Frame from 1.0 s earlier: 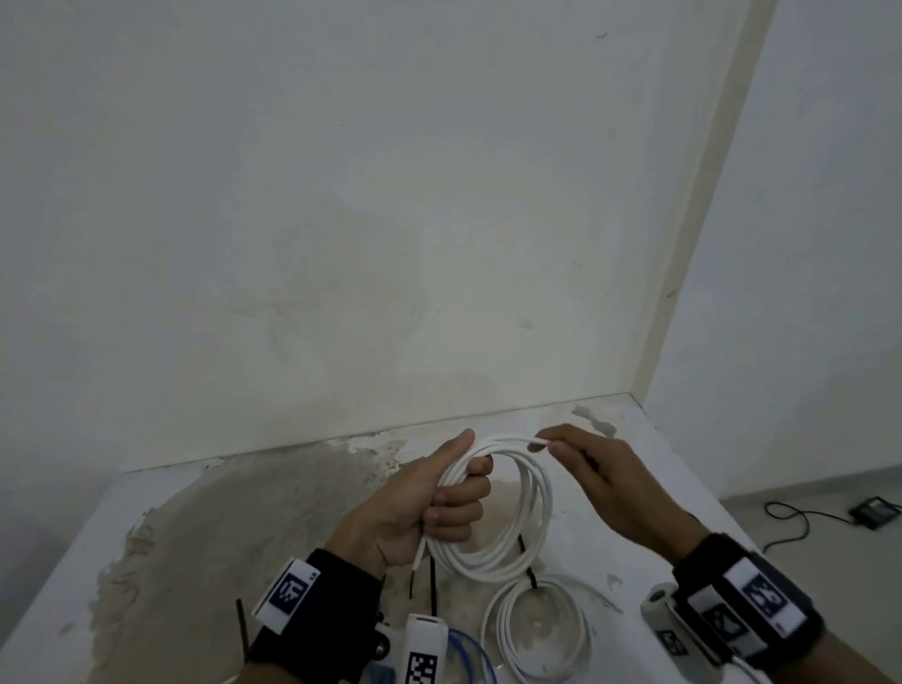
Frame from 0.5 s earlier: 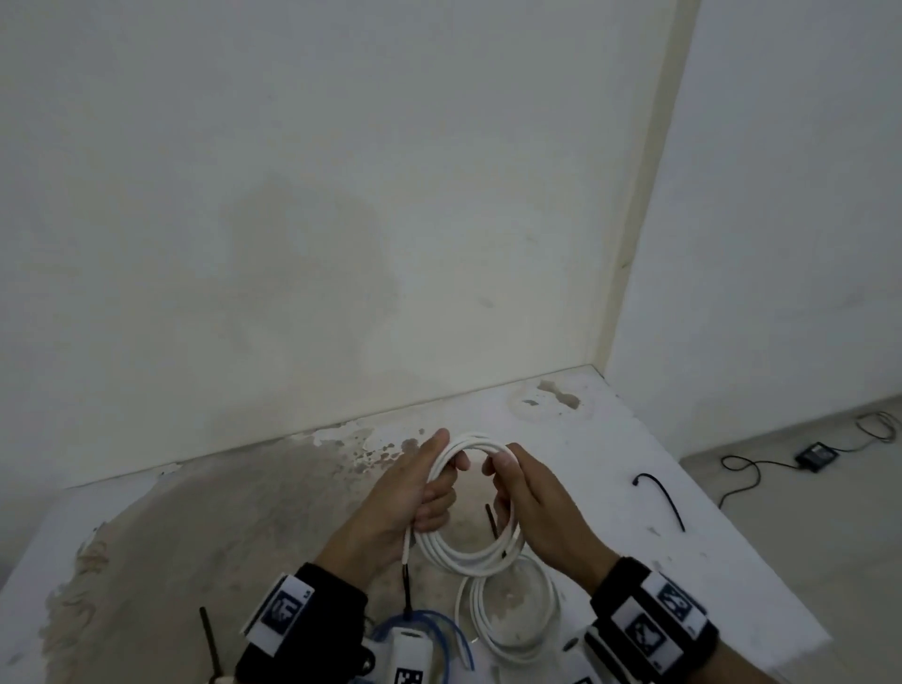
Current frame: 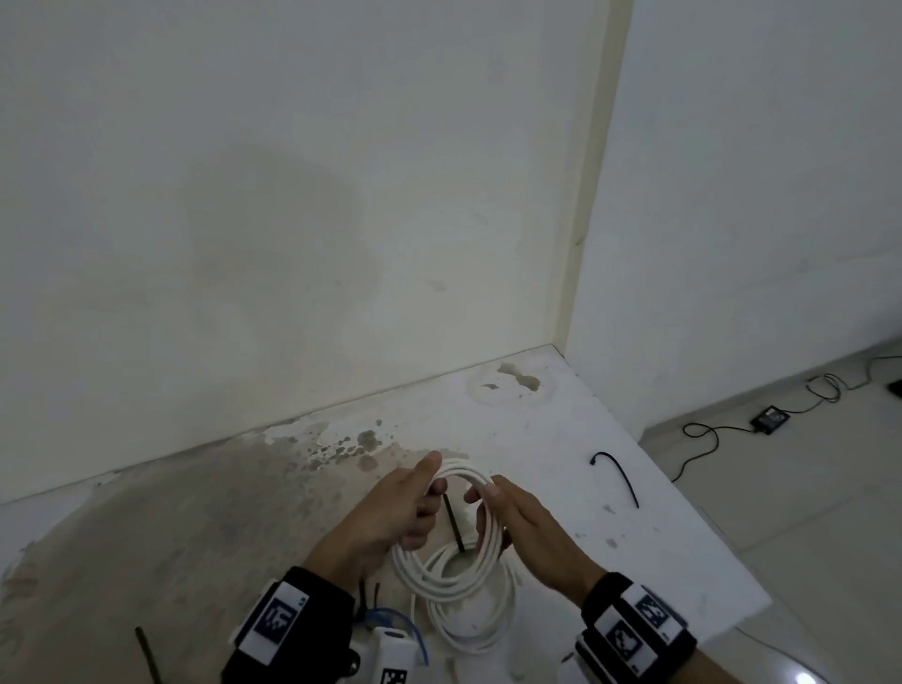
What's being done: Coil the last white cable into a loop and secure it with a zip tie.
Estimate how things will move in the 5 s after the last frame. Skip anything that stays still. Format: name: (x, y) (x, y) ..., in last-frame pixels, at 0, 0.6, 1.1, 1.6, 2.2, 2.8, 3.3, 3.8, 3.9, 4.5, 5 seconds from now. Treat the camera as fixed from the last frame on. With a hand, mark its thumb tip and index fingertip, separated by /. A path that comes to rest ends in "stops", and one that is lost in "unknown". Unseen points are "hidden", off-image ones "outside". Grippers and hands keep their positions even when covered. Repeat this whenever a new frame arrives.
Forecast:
coiled white cable: (448, 532) (449, 553) (453, 549) (437, 558) (410, 560) (402, 568) (388, 569) (390, 542) (387, 536) (399, 566) (397, 577)
black zip tie: (620, 471) (598, 461) (593, 467) (520, 481) (426, 473) (404, 494) (369, 497) (374, 476) (381, 476) (381, 470) (402, 468)
left hand: (438, 451)/(436, 493) (433, 486)/(430, 523) (441, 482)/(437, 520) (419, 484)/(421, 525) (402, 472)/(416, 514) (385, 484)/(392, 515) (378, 478)/(391, 505) (368, 463)/(369, 503) (368, 460)/(375, 494) (386, 472)/(404, 488) (393, 476)/(407, 453)
right hand: (490, 480)/(469, 508) (608, 456)/(602, 454) (604, 456)/(603, 454) (527, 446)/(516, 457) (413, 483)/(427, 492) (410, 512)/(417, 509) (395, 524)/(391, 504) (400, 480)/(396, 475) (405, 469)/(397, 460) (403, 465)/(412, 480) (414, 471)/(409, 474)

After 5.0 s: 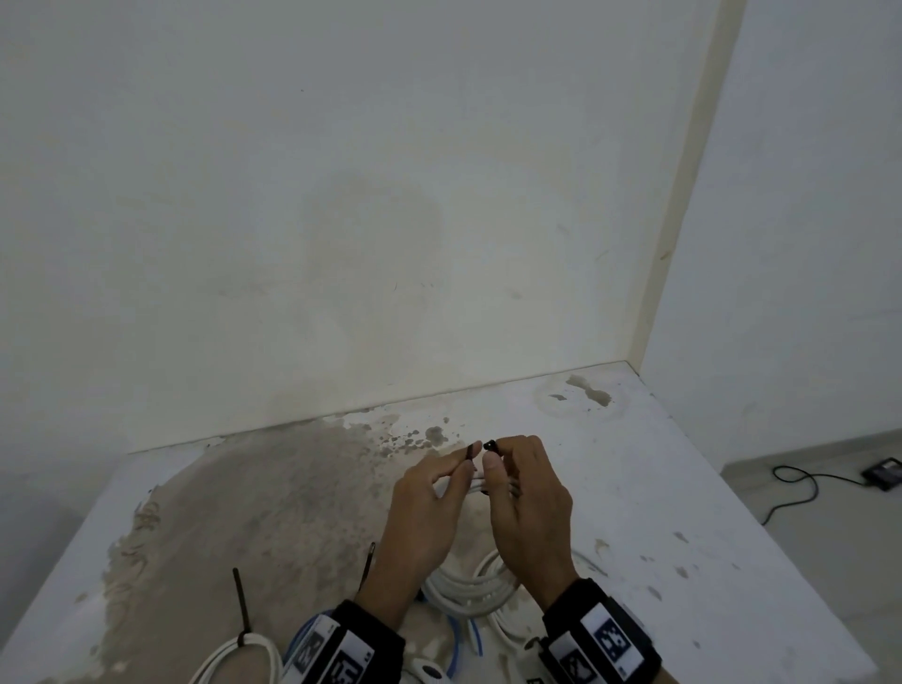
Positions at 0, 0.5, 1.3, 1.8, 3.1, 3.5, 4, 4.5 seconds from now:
coiled white cable: (469, 553) (464, 570) (465, 568) (478, 573) (500, 581) (483, 569) (495, 562) (470, 512)
black zip tie: (483, 450) (483, 464) (479, 484) (490, 487) (498, 472) (491, 473) (499, 458) (463, 426)
left hand: (470, 461)/(485, 441) (473, 472)/(493, 465) (465, 478)/(482, 459) (476, 480)/(489, 462) (497, 485)/(502, 501) (491, 478)/(487, 506) (497, 467)/(497, 492) (441, 445)/(453, 456)
right hand: (491, 458)/(486, 460) (489, 469)/(484, 483) (484, 468)/(487, 468) (497, 459)/(487, 462) (497, 460)/(498, 474) (490, 462)/(492, 480) (499, 452)/(500, 472) (498, 461)/(487, 476)

